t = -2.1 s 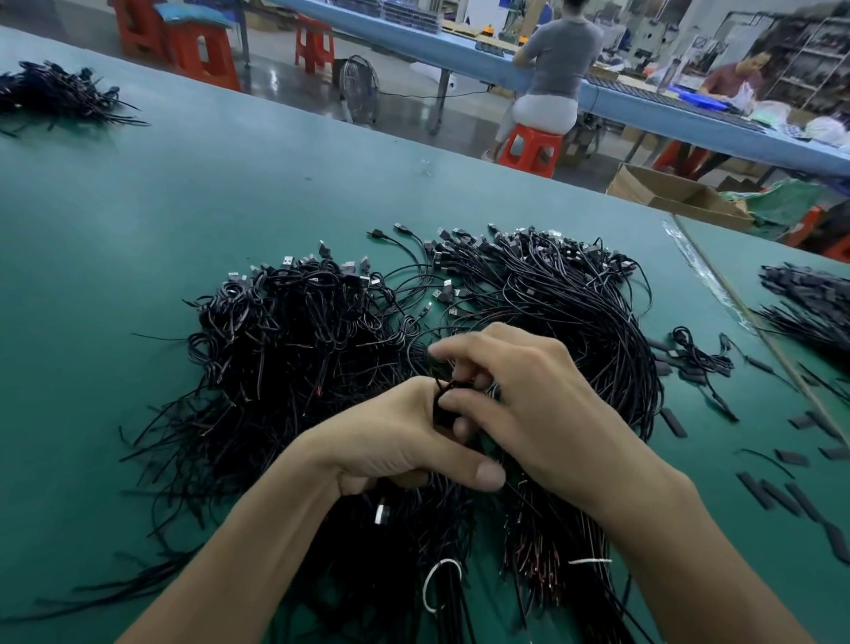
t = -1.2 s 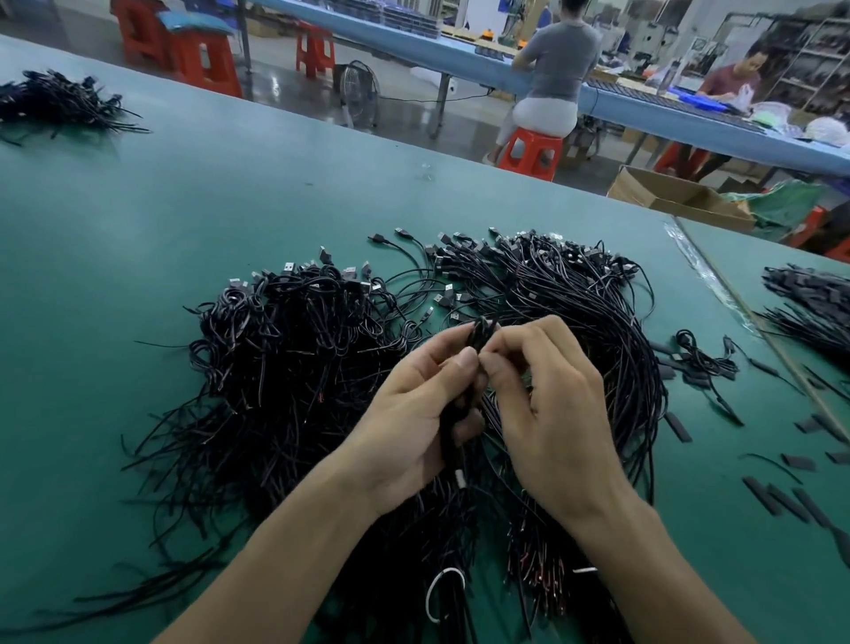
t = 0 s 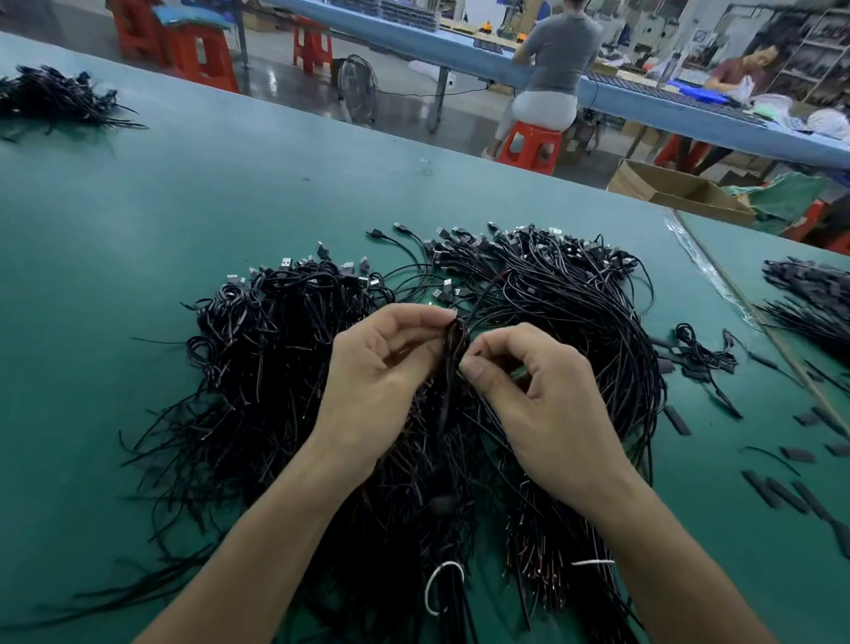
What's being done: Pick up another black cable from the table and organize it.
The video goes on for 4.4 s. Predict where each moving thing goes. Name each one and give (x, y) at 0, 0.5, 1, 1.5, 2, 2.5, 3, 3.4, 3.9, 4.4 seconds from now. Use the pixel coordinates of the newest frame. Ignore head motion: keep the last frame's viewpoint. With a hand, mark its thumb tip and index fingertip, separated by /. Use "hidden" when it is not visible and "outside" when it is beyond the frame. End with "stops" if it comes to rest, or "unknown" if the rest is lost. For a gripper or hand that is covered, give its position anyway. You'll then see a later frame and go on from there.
black USB cable: (452, 361) (459, 330) (462, 360) (326, 295) hidden hidden hidden hidden hidden hidden
black USB cable: hidden hidden hidden hidden hidden (401, 347) (431, 369) (475, 344) (410, 353) (391, 375)
left hand: (447, 343)/(456, 318) (490, 375)/(438, 323) (449, 375)/(479, 337) (331, 303)/(317, 295) (375, 332)/(373, 329) (316, 278)/(333, 315) (429, 357)/(402, 369) (472, 361)/(426, 436) (425, 316)/(468, 341) (398, 286)/(452, 327)
right hand: (461, 362)/(459, 368) (478, 347)/(476, 353) (468, 351)/(463, 373) (489, 401)/(488, 396) (467, 394)/(463, 401) (480, 339)/(501, 381) (473, 345)/(448, 330) (497, 316)/(491, 323) (436, 406)/(442, 439) (431, 384)/(451, 433)

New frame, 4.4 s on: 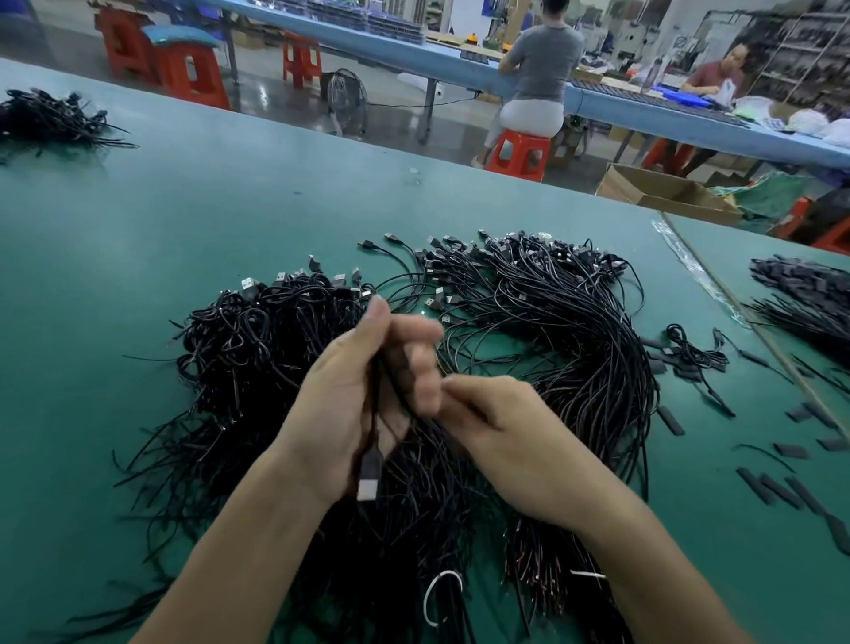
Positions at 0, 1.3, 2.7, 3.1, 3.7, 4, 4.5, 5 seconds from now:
black USB cable: (381, 385) (425, 424) (391, 349) (393, 357) (448, 398) (414, 391) (428, 377) (421, 420)
left hand: (385, 297)/(439, 336) (451, 354)/(449, 447) (380, 311)/(390, 388) (377, 309)/(406, 393) (460, 371)/(481, 408) (408, 350)/(464, 302) (423, 333)/(426, 409) (461, 352)/(436, 425)
right hand: (422, 393)/(442, 440) (446, 384)/(461, 388) (444, 459)/(458, 457) (450, 456)/(454, 459) (465, 339)/(470, 326) (430, 378)/(428, 366) (450, 412)/(432, 406) (438, 410)/(427, 411)

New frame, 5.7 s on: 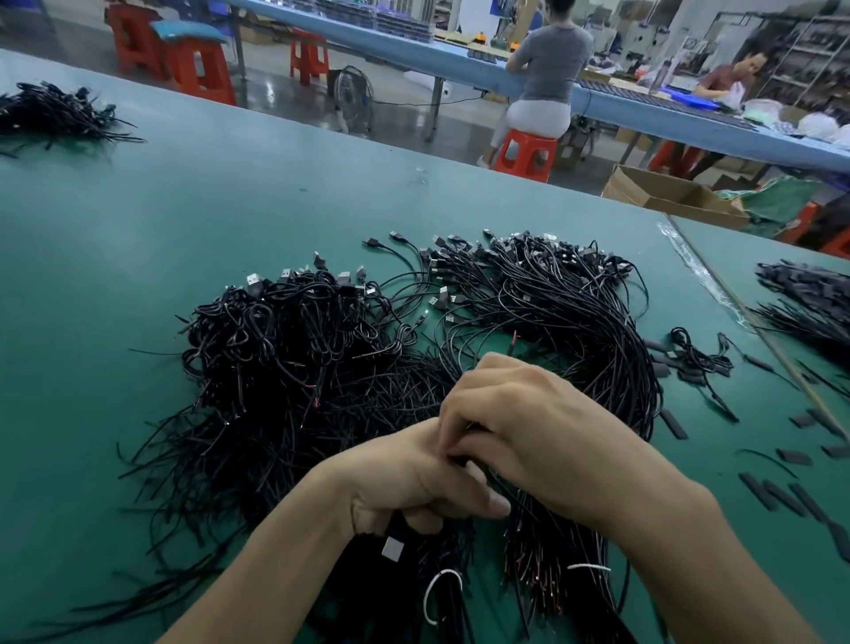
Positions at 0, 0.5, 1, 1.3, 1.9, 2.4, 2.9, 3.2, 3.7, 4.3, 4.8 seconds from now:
black USB cable: (452, 458) (440, 438) (472, 376) (465, 356) (461, 387) (450, 372) (461, 371) (454, 367) (444, 366) hidden hidden
left hand: (503, 515)/(482, 480) (477, 481)/(478, 453) (483, 392)/(487, 380) (471, 377)/(471, 352) (487, 381)/(464, 356) (432, 357)/(450, 345) (484, 386)/(438, 377) (426, 356)/(457, 348) (443, 404)/(445, 360) (303, 346)/(325, 320) (431, 388)/(449, 336)
right hand: (448, 439)/(445, 454) (445, 429)/(437, 430) (478, 363)/(496, 367) (467, 368)/(496, 373) (471, 371)/(509, 377) (456, 391)/(486, 392) (476, 365)/(503, 372) (455, 374)/(485, 377) (446, 388)/(463, 388) (480, 393)/(491, 391) (376, 390)/(368, 393)

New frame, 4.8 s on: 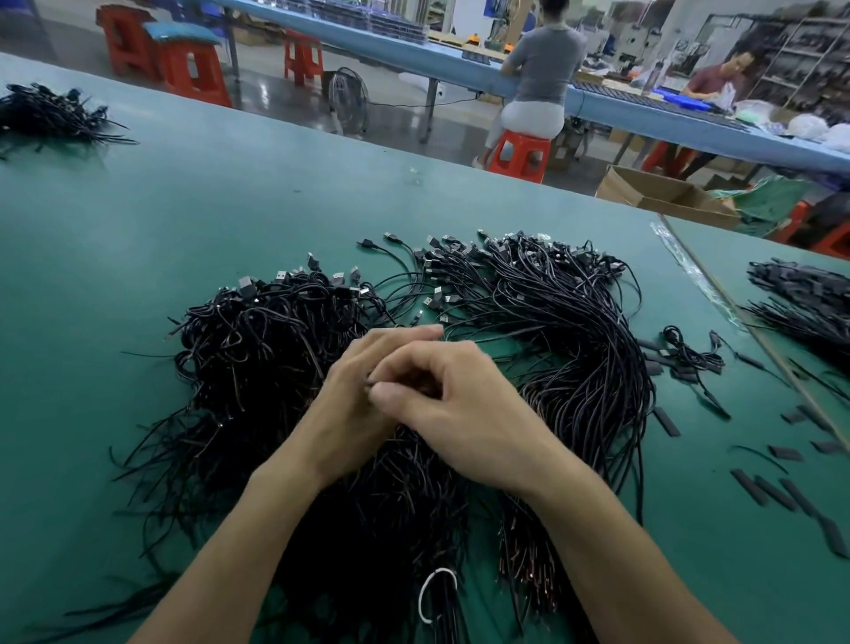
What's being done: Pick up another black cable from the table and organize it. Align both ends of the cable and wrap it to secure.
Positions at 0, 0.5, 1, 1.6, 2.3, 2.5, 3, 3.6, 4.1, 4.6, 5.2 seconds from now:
black USB cable: (372, 385) (432, 302) (424, 384) (378, 370) (386, 392) (403, 388) (367, 395) (421, 437) (423, 434) (390, 368) (352, 356)
left hand: (424, 387)/(441, 336) (319, 283)/(294, 341) (440, 389)/(406, 413) (391, 299)/(424, 354) (390, 299)/(420, 364) (405, 328)/(453, 349) (379, 300)/(396, 355) (461, 364)/(428, 471) (456, 368)/(442, 459) (384, 317)/(394, 400) (322, 309)/(367, 387)
right hand: (368, 390)/(360, 393) (582, 358)/(594, 376) (439, 381)/(425, 393) (410, 414)/(420, 460) (425, 399)/(440, 445) (427, 421)/(449, 462) (423, 397)/(428, 437) (433, 421)/(455, 424) (450, 402)/(462, 404) (439, 358)/(453, 365) (417, 459)/(418, 458)

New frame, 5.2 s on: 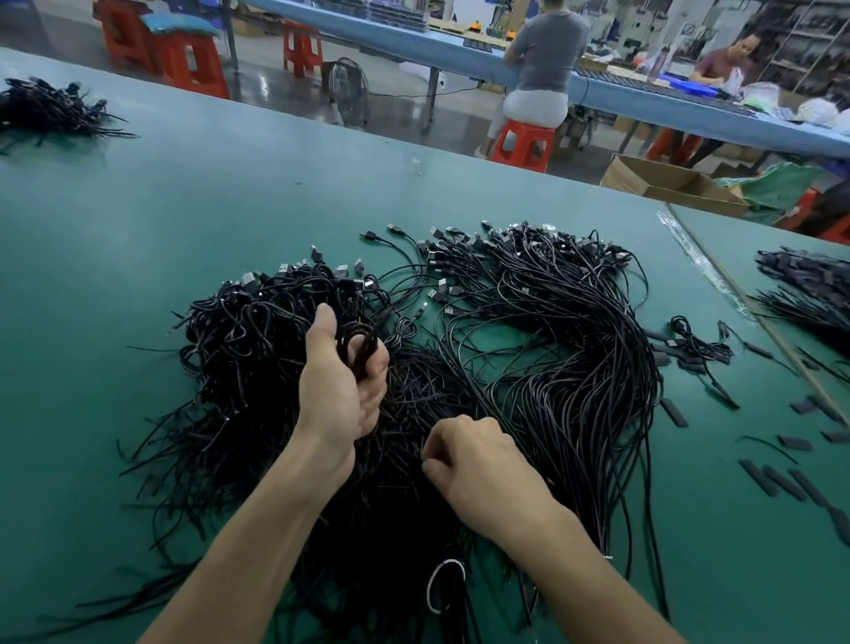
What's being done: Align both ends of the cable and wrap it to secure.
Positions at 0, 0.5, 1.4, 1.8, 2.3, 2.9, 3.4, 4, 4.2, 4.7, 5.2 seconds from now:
black USB cable: (359, 348) (391, 357) (422, 381) (394, 358) (403, 439) (441, 442) (435, 431) (408, 379) (431, 349) (445, 369) (448, 388)
left hand: (327, 301)/(374, 379) (386, 305)/(415, 375) (403, 321)/(472, 327) (369, 309)/(446, 339) (432, 382)/(430, 419) (496, 499)/(487, 451) (467, 411)/(475, 401) (409, 312)/(425, 364) (470, 372)/(461, 314) (459, 380)/(445, 366) (468, 358)/(470, 339)
right hand: (424, 451)/(426, 450) (427, 446)/(434, 443) (431, 379)/(401, 360) (426, 382)/(425, 378) (423, 409)/(412, 410) (426, 418)/(416, 415) (461, 380)/(461, 389) (416, 374)/(411, 395) (445, 359)/(438, 381) (452, 369)/(453, 387) (446, 376)/(446, 390)

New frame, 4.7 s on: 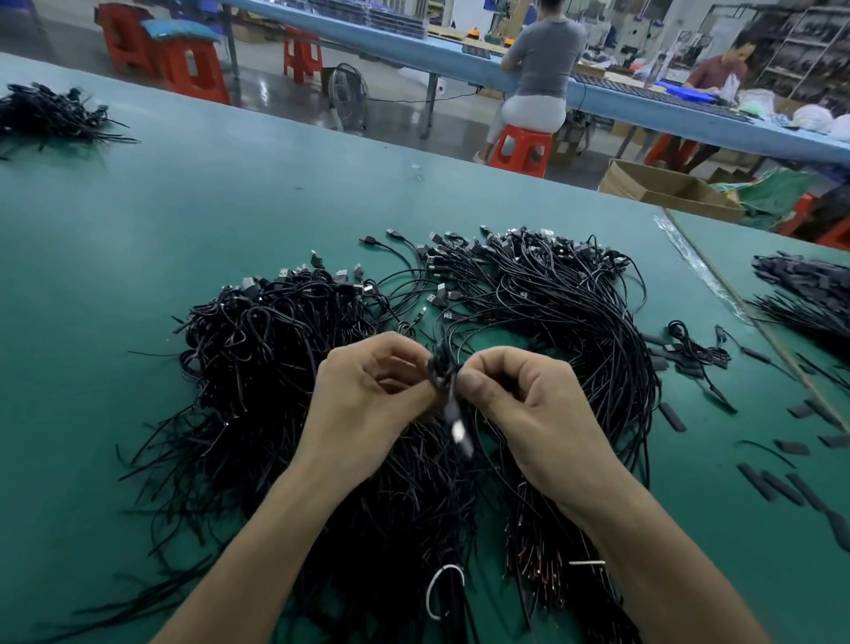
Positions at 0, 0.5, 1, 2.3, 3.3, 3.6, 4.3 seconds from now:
black USB cable: (444, 374) (446, 393) (427, 388) (274, 304) hidden hidden hidden
black USB cable: hidden hidden hidden hidden (344, 410) (419, 352) (479, 331)
left hand: (457, 385)/(443, 371) (466, 363)/(468, 345) (438, 376)/(420, 354) (307, 311)/(293, 338) (412, 353)/(426, 383) (343, 297)/(296, 345) (427, 337)/(400, 397)
right hand: (450, 374)/(451, 393) (444, 381)/(444, 395) (431, 391)/(436, 408) (499, 390)/(494, 397) (310, 463)/(355, 502) (549, 360)/(560, 401) (546, 308)/(532, 332)

